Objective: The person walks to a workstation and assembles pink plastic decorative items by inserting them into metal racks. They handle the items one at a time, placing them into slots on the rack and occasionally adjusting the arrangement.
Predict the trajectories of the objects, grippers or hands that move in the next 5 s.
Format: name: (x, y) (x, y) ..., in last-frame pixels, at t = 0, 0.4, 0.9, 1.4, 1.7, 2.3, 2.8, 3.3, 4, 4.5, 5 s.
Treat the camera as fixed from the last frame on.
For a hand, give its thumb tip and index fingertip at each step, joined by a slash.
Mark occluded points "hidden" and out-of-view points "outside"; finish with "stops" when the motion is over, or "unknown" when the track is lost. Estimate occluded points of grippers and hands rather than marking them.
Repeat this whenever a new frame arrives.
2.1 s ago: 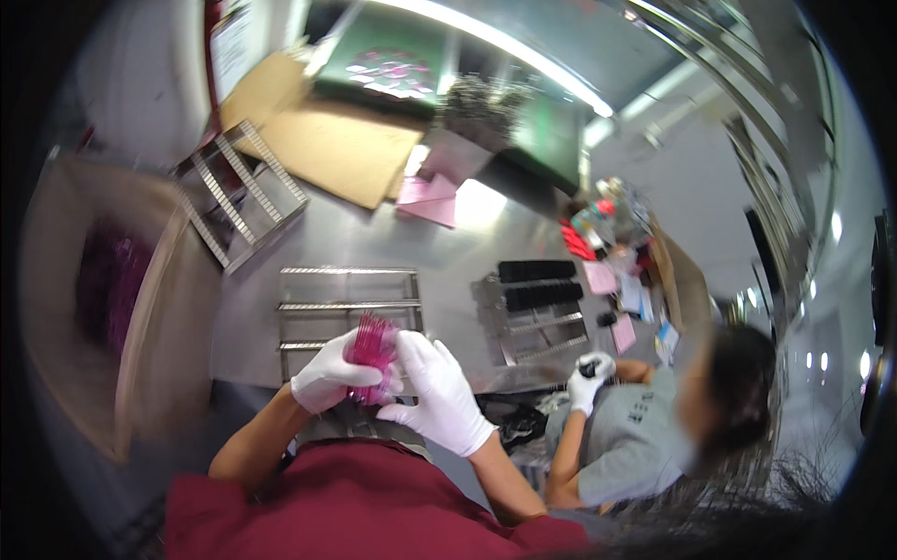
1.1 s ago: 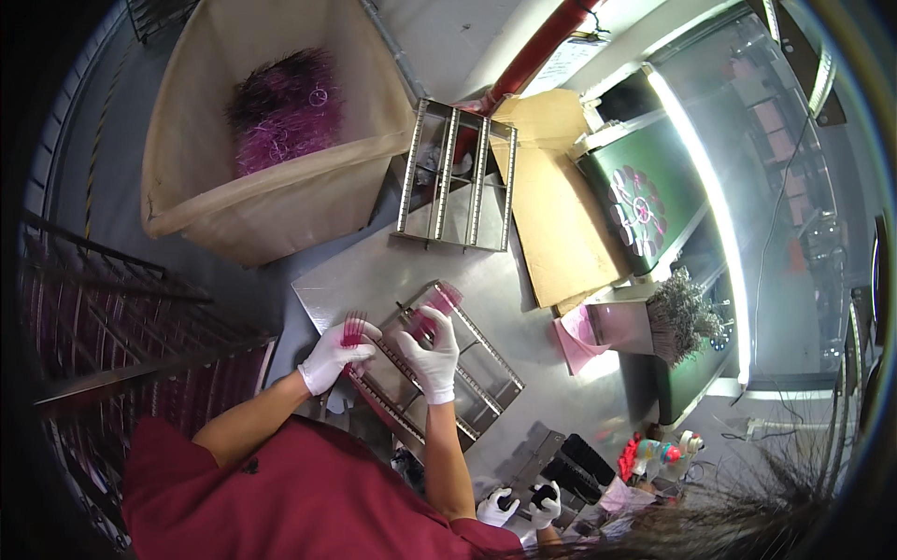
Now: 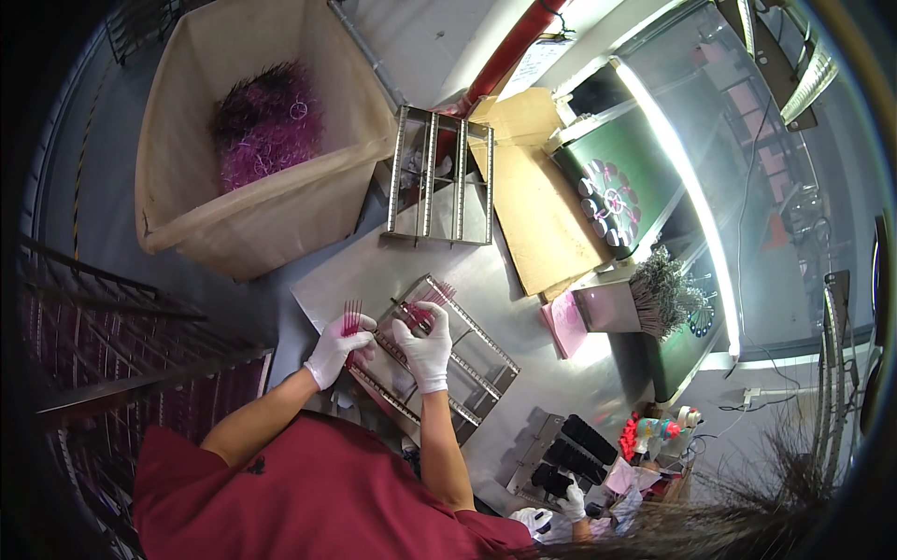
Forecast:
stack of pink lenses: (352, 330) (353, 330) (351, 328) (341, 317) (335, 322) (388, 369) (471, 369) (439, 334) (425, 347) (438, 342) (436, 336)
left hand: (367, 334)/(371, 325) (369, 334)/(372, 325) (367, 332)/(369, 322) (366, 339)/(356, 314) (361, 336)/(356, 311) (392, 401)/(403, 312) (422, 368)/(409, 331) (370, 302)/(374, 283) (435, 332)/(465, 312) (423, 334)/(455, 314) (428, 336)/(455, 312)
right hand: (399, 322)/(418, 305) (401, 314)/(418, 301) (405, 344)/(433, 316) (416, 349)/(447, 318) (400, 340)/(418, 308) (373, 415)/(415, 378) (451, 385)/(472, 360) (422, 335)/(444, 320) (409, 358)/(436, 332) (425, 353)/(447, 335) (416, 370)/(446, 337)

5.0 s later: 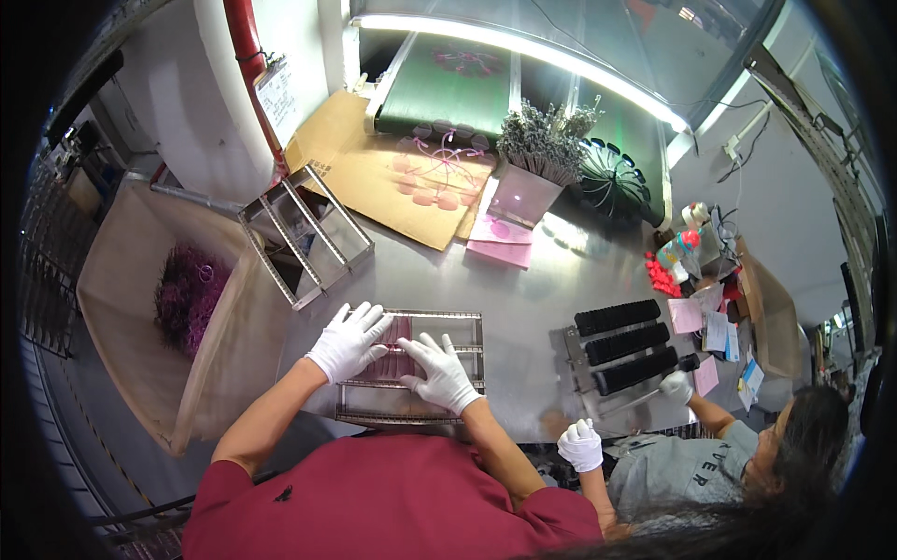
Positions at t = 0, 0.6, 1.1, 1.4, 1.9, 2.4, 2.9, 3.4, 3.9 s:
pink lens wheel on sprue: (467, 64) (467, 64) (467, 64) (467, 64) (467, 64) (467, 64) (467, 64) (467, 64) (429, 122)
left hand: (384, 352)/(388, 317) (417, 346)/(422, 313) (398, 296)/(400, 295) (335, 329)/(338, 323) (321, 352)/(322, 349) (317, 341)/(317, 339) (309, 374)/(305, 368) (311, 409)/(306, 404) (298, 369)/(296, 366)
right hand: (403, 384)/(399, 341) (419, 404)/(426, 384) (429, 386)/(431, 373) (431, 389)/(431, 378) (442, 387)/(437, 376) (472, 253)/(466, 240) (460, 112)/(474, 96) (455, 101)/(464, 88) (432, 131)/(446, 122)

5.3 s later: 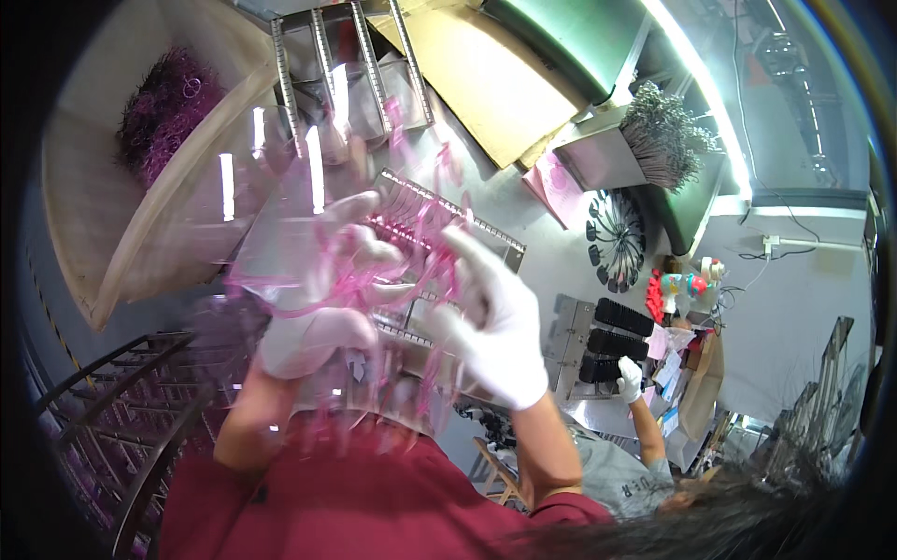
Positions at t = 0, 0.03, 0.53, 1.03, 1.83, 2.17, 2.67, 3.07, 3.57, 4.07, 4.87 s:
pink lens wheel on sprue: (343, 287) (355, 283) (352, 257) (283, 267) (269, 387) (310, 394) (338, 337) (343, 284) (298, 292) (414, 153) (268, 127)
pink lens wheel on sprue: (350, 291) (359, 296) (364, 357) (353, 503) outside (401, 558) (325, 477) (308, 407) (341, 393) (496, 260) (292, 208)
stack of pink lenses: hidden hidden hidden (453, 463) (531, 463) (493, 485) (494, 457) (555, 524) (448, 459) (589, 444) (420, 431)
left hand: (372, 338)/(359, 196) (389, 350)/(375, 201) (419, 352)/(404, 269) (350, 474)/(290, 439) outside/(368, 557) (333, 529)/(369, 512) (303, 478)/(352, 457) (334, 452)/(362, 415) (356, 417)/(379, 392) (516, 307)/(534, 239) (306, 136)/(197, 2)
right hand: (440, 302)/(456, 230) (422, 333)/(436, 255) (471, 389)/(498, 359) (394, 494)/(381, 482) (479, 475)/(481, 463) (471, 524)/(423, 483) (465, 517)/(448, 431) (546, 493)/(552, 476) (445, 498)/(417, 439) (531, 453)/(557, 414) (421, 419)/(455, 404)

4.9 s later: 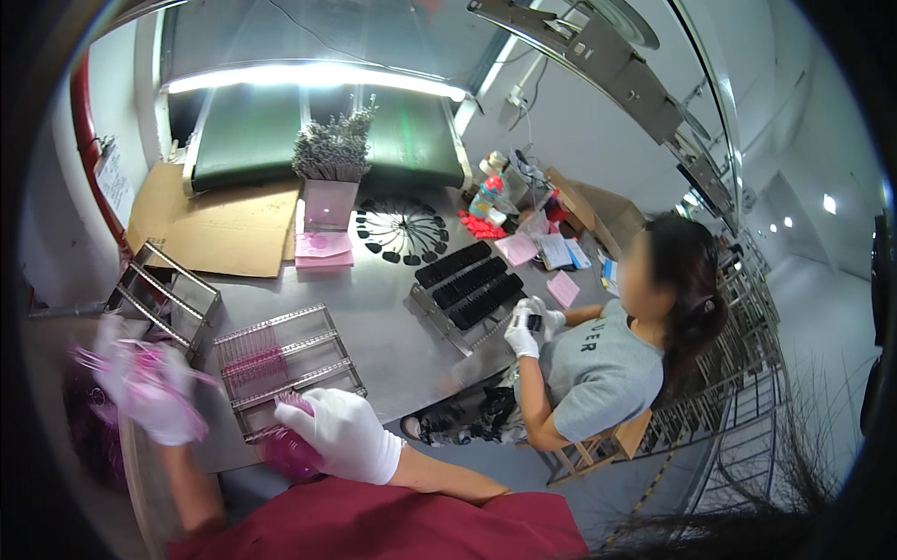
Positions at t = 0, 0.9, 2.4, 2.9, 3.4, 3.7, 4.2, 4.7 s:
stack of pink lenses: (292, 445) (246, 416) (254, 423) (257, 426) (273, 387) (314, 352) (329, 306) (312, 350)
left hand: (133, 349)/(76, 331) (279, 422)/(272, 388) (270, 412)/(263, 406) (273, 415)/(265, 414) (302, 388)/(280, 375) (335, 358)/(286, 335) (324, 330)/(280, 320) (294, 386)/(294, 343)
right hand: (293, 440)/(283, 413) (288, 426)/(252, 374) (300, 349)/(287, 329) (309, 375)/(294, 349) (331, 360)/(319, 327) (323, 390)/(305, 343) (335, 331)/(323, 303) (310, 366)/(302, 344)

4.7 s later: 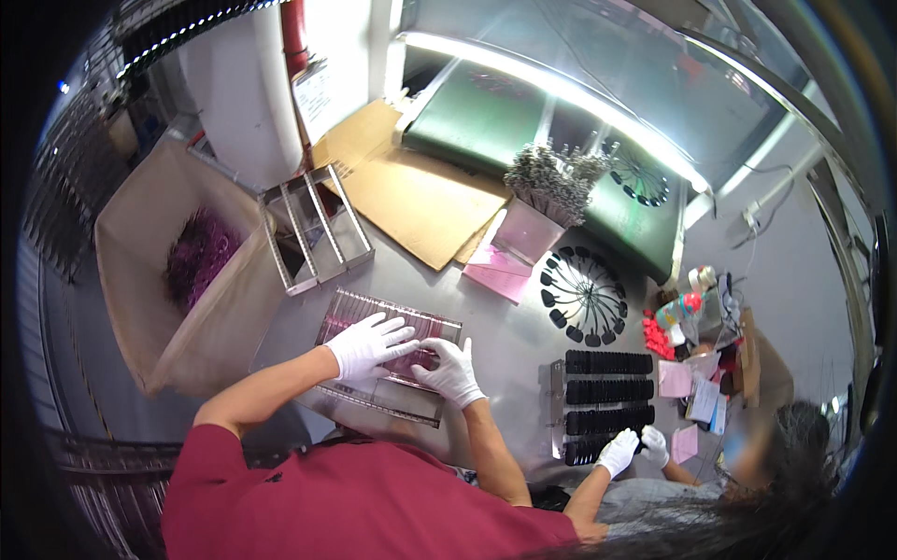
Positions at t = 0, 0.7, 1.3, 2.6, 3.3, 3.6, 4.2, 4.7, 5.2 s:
slotted metal rack: (387, 357) (387, 357) (387, 357) (384, 373) (398, 385) (390, 382) (396, 380) (382, 380) (374, 380)
thin metal rod: hidden hidden hidden hidden (302, 341) (326, 369) (315, 360) (321, 351) (323, 352)
left hand: (385, 374)/(413, 341) (378, 360)/(399, 324) (491, 206)/(495, 186) (259, 291)/(260, 286) (248, 295)/(246, 303) (287, 346)/(293, 346) (281, 351)/(284, 354) (312, 340)/(319, 345) (304, 340)/(309, 348)
right hand: (414, 368)/(422, 345) (421, 362)/(434, 326) (420, 360)/(429, 339) (391, 426)/(408, 426) (423, 437)/(438, 438) (420, 433)/(433, 432) (421, 432)/(434, 430) (379, 437)/(392, 436) (420, 336)/(422, 324)

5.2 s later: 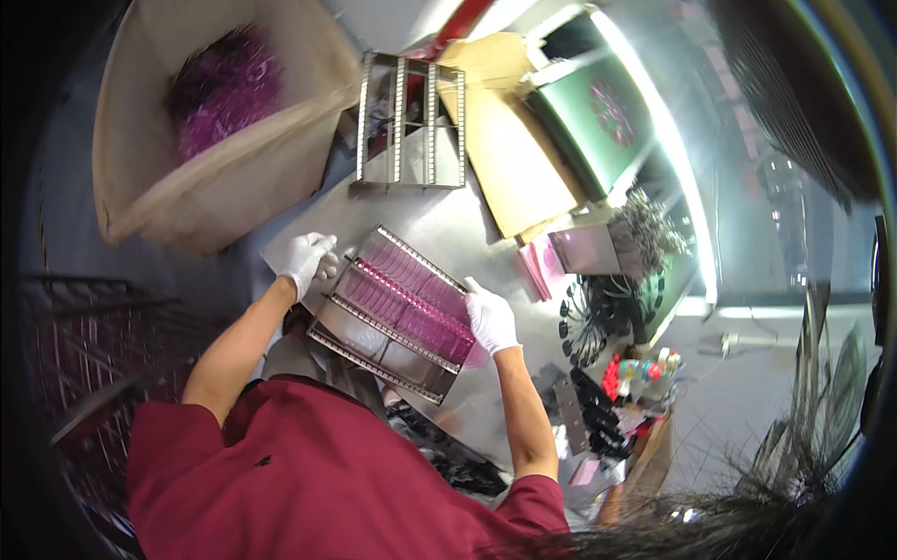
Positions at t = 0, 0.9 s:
left hand: (331, 236)/(331, 246) (355, 271)/(342, 253)
right hand: (468, 296)/(471, 282) (458, 319)/(467, 296)

